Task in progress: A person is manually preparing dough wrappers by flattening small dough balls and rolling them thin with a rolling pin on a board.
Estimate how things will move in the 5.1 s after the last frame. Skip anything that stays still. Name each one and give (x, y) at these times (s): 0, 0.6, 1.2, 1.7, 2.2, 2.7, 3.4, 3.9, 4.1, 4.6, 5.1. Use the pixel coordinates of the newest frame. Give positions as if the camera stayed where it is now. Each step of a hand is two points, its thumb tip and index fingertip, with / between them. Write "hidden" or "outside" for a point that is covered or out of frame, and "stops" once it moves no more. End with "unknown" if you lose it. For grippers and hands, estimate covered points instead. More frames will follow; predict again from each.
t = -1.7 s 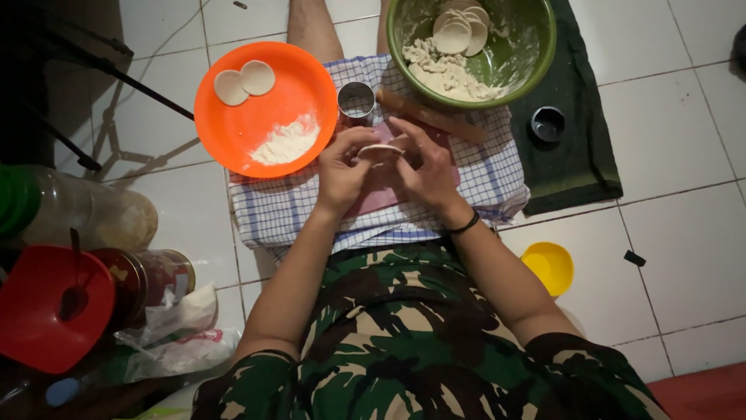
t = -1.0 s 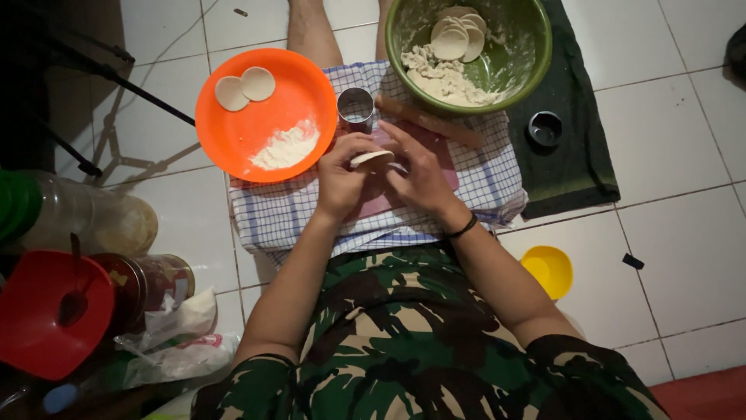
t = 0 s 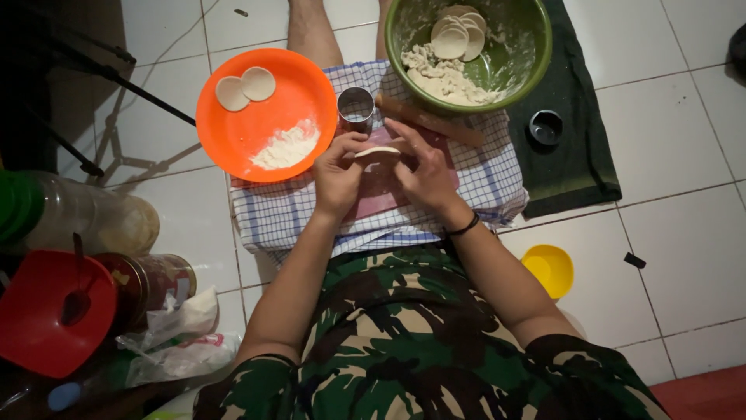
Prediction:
round white dough wrapper: (377, 153) (380, 156) (383, 144) (396, 133) (381, 158) (389, 155) (379, 166) (389, 162) (387, 167) stops
left hand: (376, 153)/(373, 147) (365, 140)/(369, 143) (366, 137)/(367, 128) (354, 132)/(361, 124) (351, 131)/(360, 124) (356, 134)/(364, 126) (355, 133)/(364, 126) (358, 135)/(368, 127) (382, 159)/(383, 145) (405, 184)/(377, 141) (407, 190)/(381, 147)
right hand: (395, 166)/(381, 119) (389, 155)/(388, 121) (397, 138)/(397, 125) (407, 134)/(404, 123) (395, 158)/(391, 150) (374, 205)/(364, 160) (375, 185)/(376, 157) (377, 209)/(365, 169) (403, 168)/(397, 145) (436, 148)/(448, 141) (447, 158)/(455, 152)

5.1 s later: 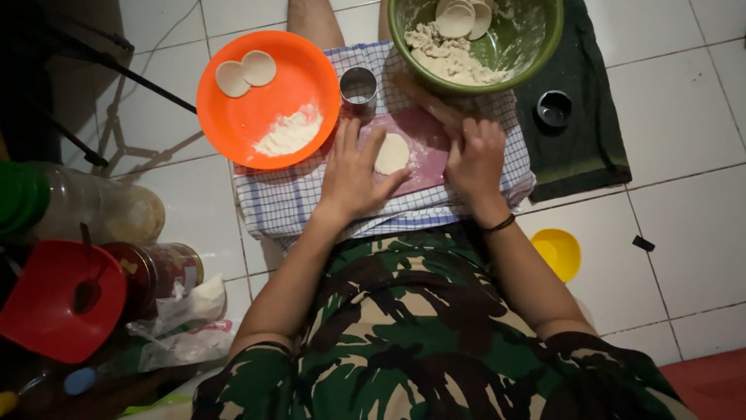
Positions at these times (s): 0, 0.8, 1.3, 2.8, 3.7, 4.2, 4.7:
small wooden rolling pin: (438, 108) (394, 157) (383, 155) (382, 143) (390, 138) (393, 146) (388, 148)
left hand: (410, 175)/(382, 131) (348, 153)/(333, 132) (316, 150)/(310, 141) (314, 162)/(301, 154) (313, 153)/(300, 147) (311, 147)/(300, 144) (308, 145)/(296, 144)
right hand: (451, 141)/(459, 135) (416, 164)/(401, 146) (410, 167)/(397, 145) (408, 153)/(407, 141) (411, 144)/(406, 135) (416, 156)/(403, 135) (408, 158)/(398, 139)

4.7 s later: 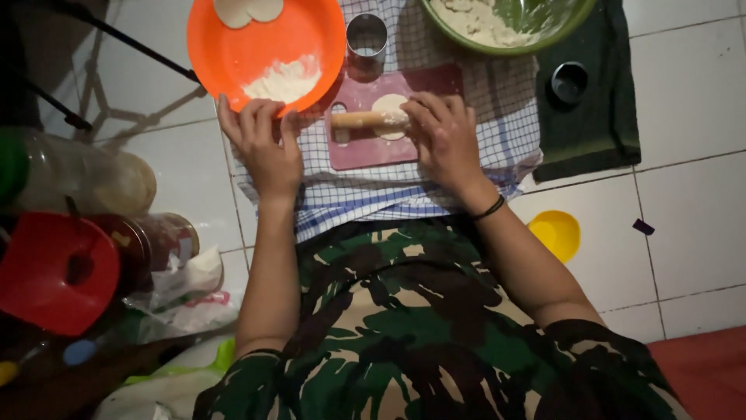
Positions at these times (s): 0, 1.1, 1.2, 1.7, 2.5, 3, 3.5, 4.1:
left hand: (297, 111)/(284, 109) (379, 128)/(370, 91) (376, 117)/(370, 82) (378, 149)/(370, 117) (384, 140)/(371, 106) (384, 117)/(374, 81) (386, 136)/(376, 99) (393, 162)/(384, 126)
right hand: (409, 130)/(399, 108) (401, 124)/(400, 91) (404, 112)/(403, 79) (405, 147)/(402, 114) (401, 148)/(411, 111) (408, 120)/(415, 91) (412, 138)/(417, 104) (398, 157)/(399, 121)

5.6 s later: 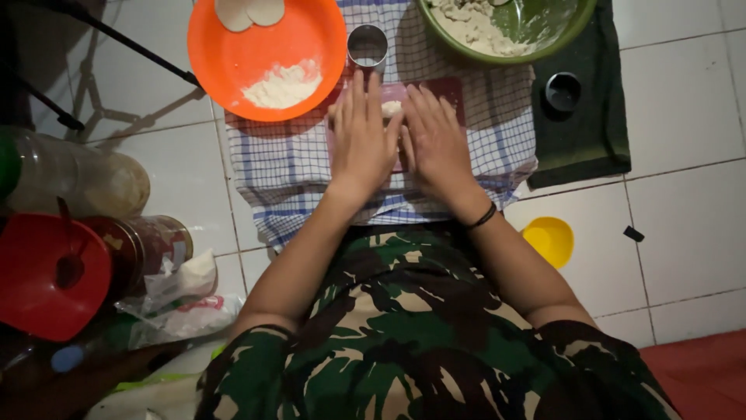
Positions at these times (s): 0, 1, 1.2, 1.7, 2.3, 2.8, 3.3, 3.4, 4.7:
round white dough wrapper: (392, 119) (392, 119) (392, 119) (392, 119) (392, 119) (392, 119) (392, 119) (392, 119) (407, 133)
small wooden rolling pin: (392, 110) (394, 106) (394, 104) (395, 108) (396, 132) (390, 137) (394, 141) (395, 143) (451, 83)
left hand: (401, 115)/(373, 77) (383, 119)/(377, 86) (382, 112)/(375, 81) (389, 122)/(376, 91) (391, 128)/(382, 97) (387, 151)/(370, 111) (393, 159)/(375, 115) (393, 164)/(377, 121) (404, 130)/(395, 113)
right hand: (400, 132)/(403, 98) (404, 125)/(407, 88) (401, 114)/(407, 83) (403, 120)/(408, 88) (404, 136)/(410, 98) (400, 152)/(404, 118) (410, 155)/(413, 121) (413, 160)/(413, 126) (465, 119)/(474, 118)

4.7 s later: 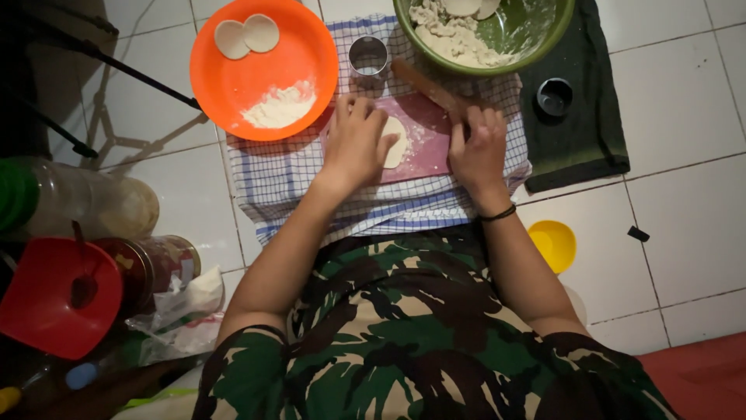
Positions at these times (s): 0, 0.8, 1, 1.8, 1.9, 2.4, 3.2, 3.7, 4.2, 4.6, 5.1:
round white dough wrapper: (393, 141) (386, 136) (386, 134) (383, 145) (384, 145) (391, 151) (383, 130) (383, 134) (382, 105) (377, 128) (382, 143)
left hand: (394, 139)/(385, 123) (397, 156)/(393, 105) (387, 145)/(381, 110) (377, 136)/(375, 125) (377, 138)/(374, 124) (394, 155)/(385, 116) (378, 112)/(361, 89) (382, 126)/(372, 111) (369, 111)/(373, 100) (372, 143)/(370, 139) (362, 157)/(366, 141)
right hand: (453, 126)/(462, 124) (454, 118)/(460, 110) (450, 117)/(453, 102) (394, 130)/(397, 114) (395, 130)/(395, 113) (393, 172)/(406, 137) (396, 146)/(403, 128) (389, 133)/(394, 103) (401, 112)/(398, 102) (402, 146)/(398, 138) (314, 101)/(303, 90)

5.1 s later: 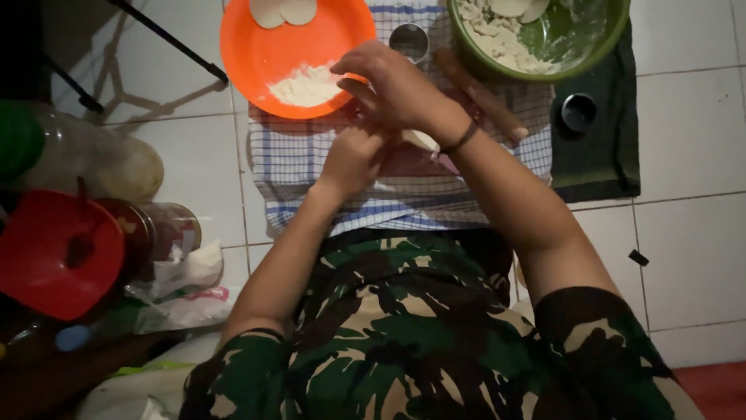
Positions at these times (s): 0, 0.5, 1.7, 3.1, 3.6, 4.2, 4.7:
round white dough wrapper: (416, 138) (308, 111) (328, 89) (285, 77) (360, 90) (417, 112) (413, 120)
left hand: (388, 149)/(394, 133) (286, 108)/(283, 94) (314, 76)/(313, 67) (268, 67)/(263, 55) (348, 78)/(348, 68) (410, 96)/(411, 87) (396, 107)/(403, 95)
right hand: (349, 87)/(338, 74) (314, 115)/(298, 86) (415, 120)/(415, 112) (363, 104)/(368, 103) (412, 130)/(419, 127) (452, 110)/(448, 112) (420, 112)/(426, 101)

